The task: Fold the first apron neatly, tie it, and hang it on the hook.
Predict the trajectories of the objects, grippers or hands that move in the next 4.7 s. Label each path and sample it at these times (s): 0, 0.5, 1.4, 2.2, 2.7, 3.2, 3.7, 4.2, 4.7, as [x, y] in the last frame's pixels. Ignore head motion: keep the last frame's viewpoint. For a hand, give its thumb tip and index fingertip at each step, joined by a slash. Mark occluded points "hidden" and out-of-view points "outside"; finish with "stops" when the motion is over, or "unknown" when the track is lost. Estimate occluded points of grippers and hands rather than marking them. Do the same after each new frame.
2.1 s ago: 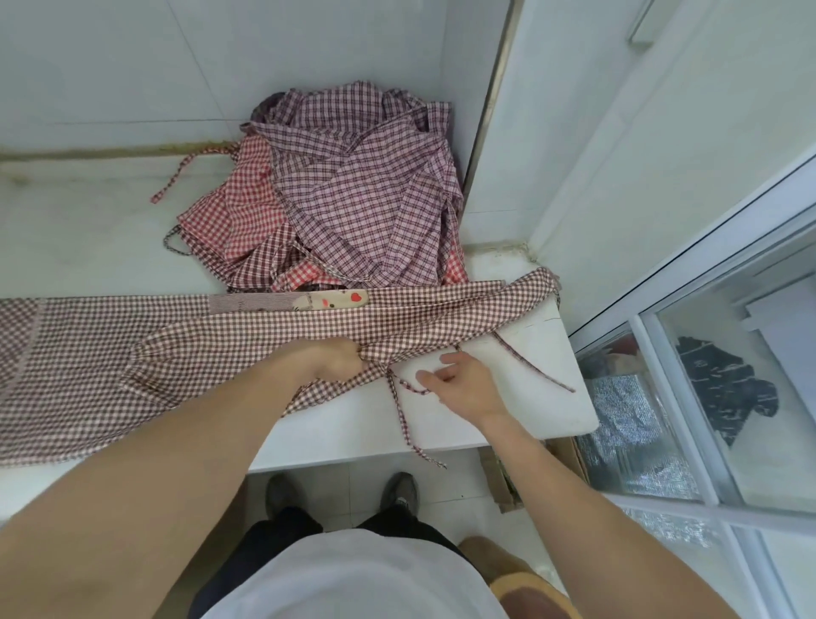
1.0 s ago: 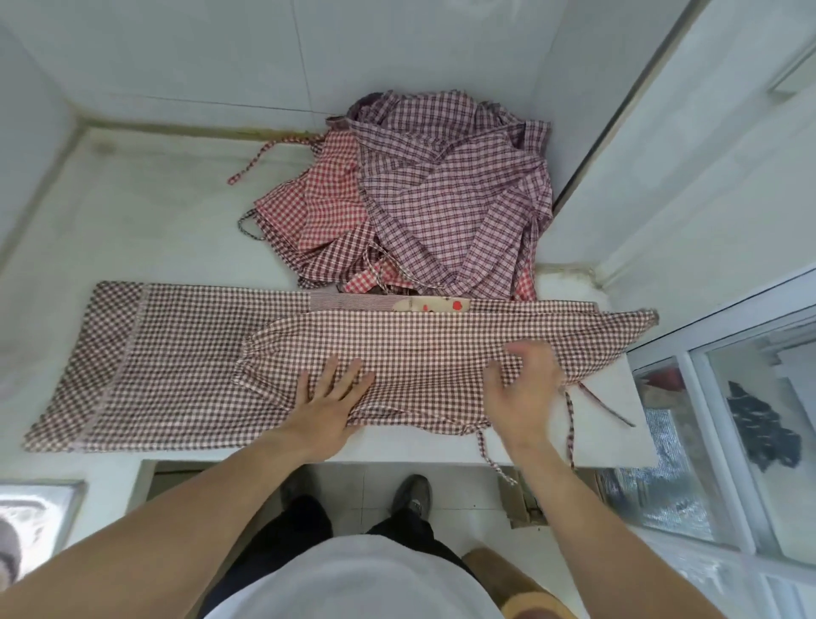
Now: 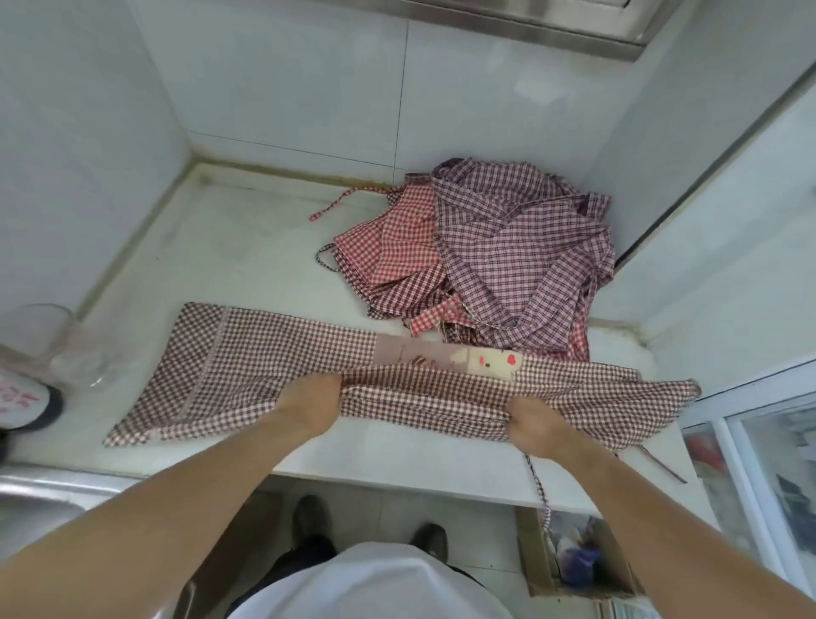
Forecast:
brown and white checkered apron: [414, 389] [404, 414] [412, 419] [423, 441] [429, 434] [416, 442] [403, 430] [419, 427] [426, 419]
left hand: [340, 391]/[336, 387] [320, 387]/[294, 399] [336, 379]/[324, 385] [354, 402]/[338, 403] [347, 407]/[337, 400] [240, 418]/[235, 401] [368, 405]/[365, 375] [391, 416]/[379, 375] [403, 409]/[371, 364]
right hand: [512, 445]/[515, 441] [498, 395]/[503, 402] [507, 378]/[517, 374] [430, 417]/[446, 391] [440, 402]/[452, 405] [443, 404]/[454, 392] [411, 394]/[419, 394] [460, 405]/[480, 403] [556, 434]/[564, 425]

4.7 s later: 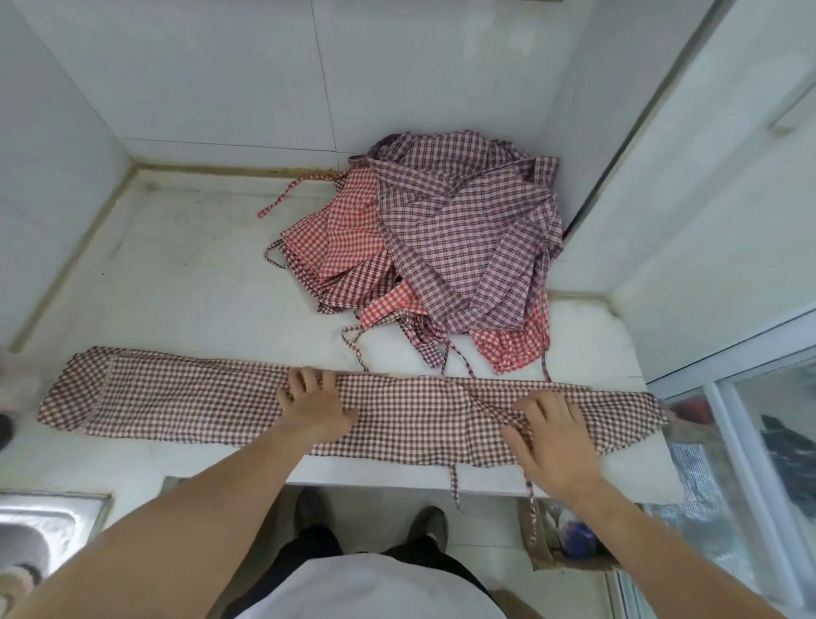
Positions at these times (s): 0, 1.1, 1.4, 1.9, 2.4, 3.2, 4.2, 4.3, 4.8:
brown and white checkered apron: [376, 416] [380, 418] [365, 412] [374, 409] [377, 410] [364, 408] [390, 395] [389, 393] [396, 396]
left hand: [356, 406]/[323, 363] [466, 426]/[442, 393] [464, 428]/[429, 384] [464, 429]/[420, 379] [461, 431]/[419, 378] [452, 426]/[428, 389] [287, 384]/[274, 352] [294, 391]/[276, 353] [189, 374]/[185, 351]
right hand: [508, 422]/[521, 411] [561, 431]/[575, 457] [621, 427]/[670, 443] [660, 405]/[654, 404] [716, 380]/[710, 372] [470, 427]/[461, 419] [353, 400]/[358, 364] [293, 398]/[302, 372] [292, 390]/[306, 358]

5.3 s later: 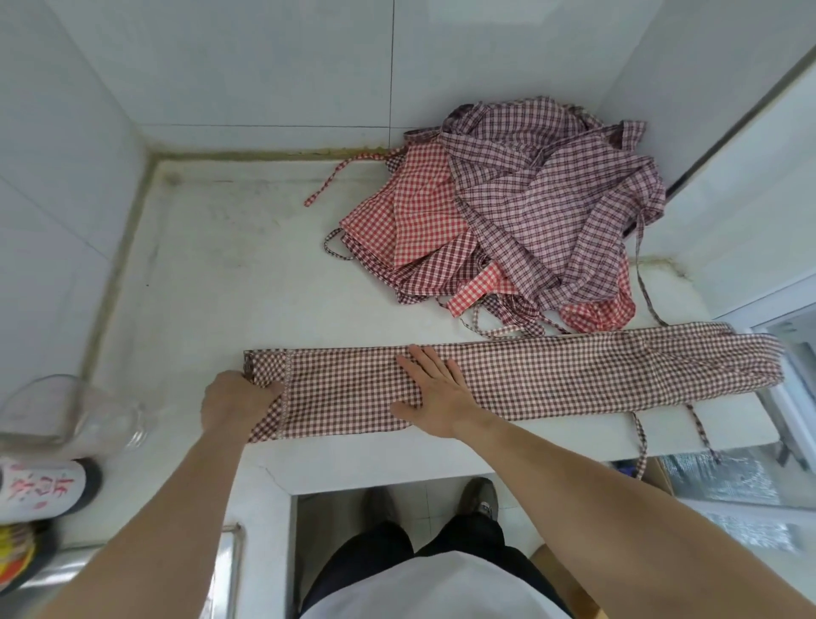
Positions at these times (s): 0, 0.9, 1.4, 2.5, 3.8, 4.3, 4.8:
brown and white checkered apron: [516, 379] [531, 378] [530, 374] [587, 374] [629, 375] [620, 376] [588, 376]
left hand: [286, 382]/[247, 394] [347, 383]/[337, 401] [349, 381]/[355, 396] [437, 403]/[430, 413] [515, 399]/[494, 405] [504, 394]/[483, 376] [503, 377]/[462, 378]
right hand: [392, 402]/[399, 350] [384, 383]/[384, 381] [386, 386]/[395, 353] [454, 387]/[472, 362] [530, 388]/[529, 383] [492, 367]/[496, 365] [485, 375]/[475, 361]

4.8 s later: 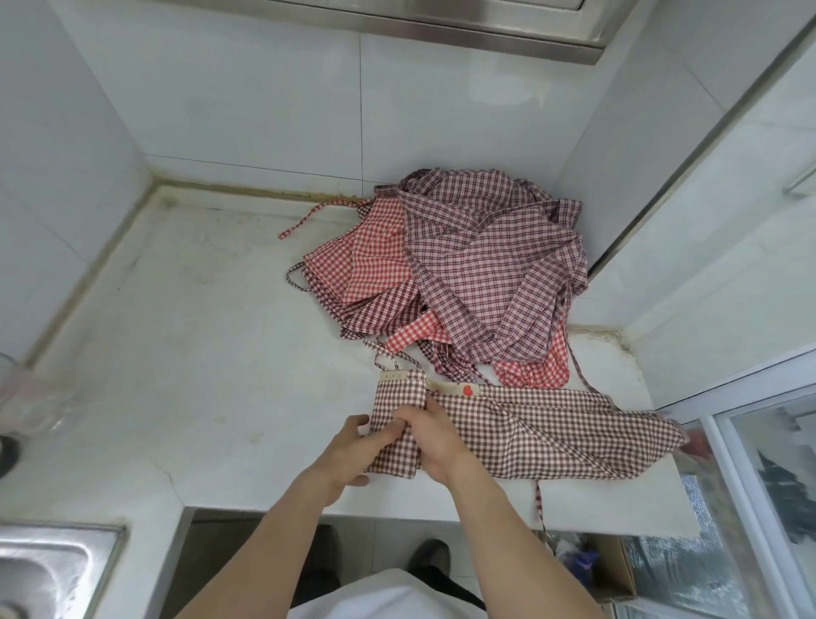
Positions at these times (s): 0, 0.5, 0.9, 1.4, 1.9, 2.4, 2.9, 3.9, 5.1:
brown and white checkered apron: [491, 431] [472, 426] [481, 429] [479, 420] [481, 416] [466, 429] [425, 425] [431, 430] [434, 407]
left hand: [402, 418]/[376, 416] [390, 416]/[387, 446] [389, 434]/[377, 438] [397, 424]/[383, 431] [428, 439]/[400, 424] [398, 401]/[378, 426] [394, 403]/[389, 425] [397, 399]/[398, 417] [433, 414]/[425, 401]
right hand: [393, 415]/[390, 401] [392, 421]/[390, 391] [414, 419]/[423, 399] [392, 415]/[426, 390] [424, 414]/[421, 408] [407, 395]/[396, 416] [413, 395]/[394, 409] [396, 393]/[414, 401] [452, 405]/[468, 404]

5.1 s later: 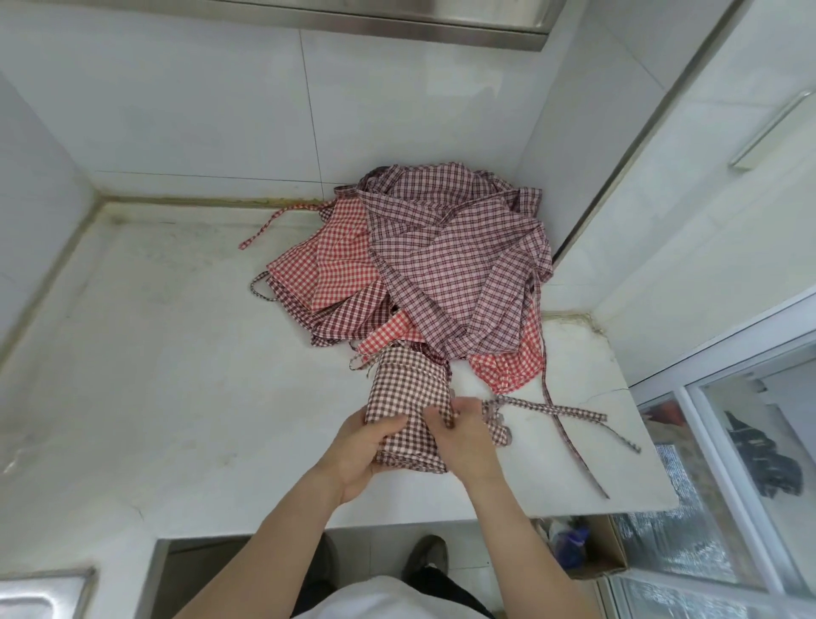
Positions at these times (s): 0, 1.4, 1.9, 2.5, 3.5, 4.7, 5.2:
brown and white checkered apron: [411, 408] [416, 374] [397, 379] [412, 412] [403, 376] [371, 408] [360, 413]
left hand: [409, 417]/[402, 404] [417, 380]/[401, 358] [386, 354]/[388, 351] [355, 335]/[349, 334] [402, 351]/[427, 358] [361, 376]/[374, 385] [346, 392]/[370, 397]
right hand: [428, 405]/[445, 402] [396, 383]/[392, 368] [400, 386]/[404, 363] [400, 408]/[421, 378] [415, 361]/[422, 344] [382, 380]/[398, 339] [420, 342]/[420, 374]

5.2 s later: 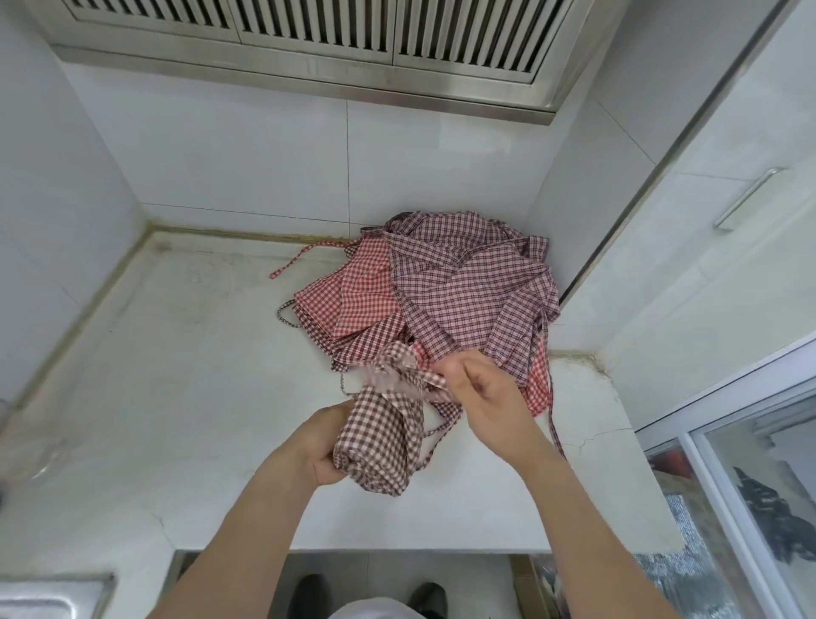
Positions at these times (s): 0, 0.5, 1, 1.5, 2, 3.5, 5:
brown and white checkered apron: [385, 428] [389, 423] [396, 399] [389, 461] [393, 477] [404, 485] [398, 473]
left hand: [370, 410]/[391, 416] [372, 419]/[396, 417] [367, 405]/[391, 425] [366, 427]/[362, 437] [407, 451]/[407, 471] [432, 465]/[430, 448] [421, 441]/[404, 441]
right hand: [446, 361]/[441, 394] [420, 451]/[416, 364] [397, 429]/[399, 414] [405, 437]/[404, 455] [419, 458]/[430, 481] [430, 474]/[421, 467] [422, 453]/[421, 460]

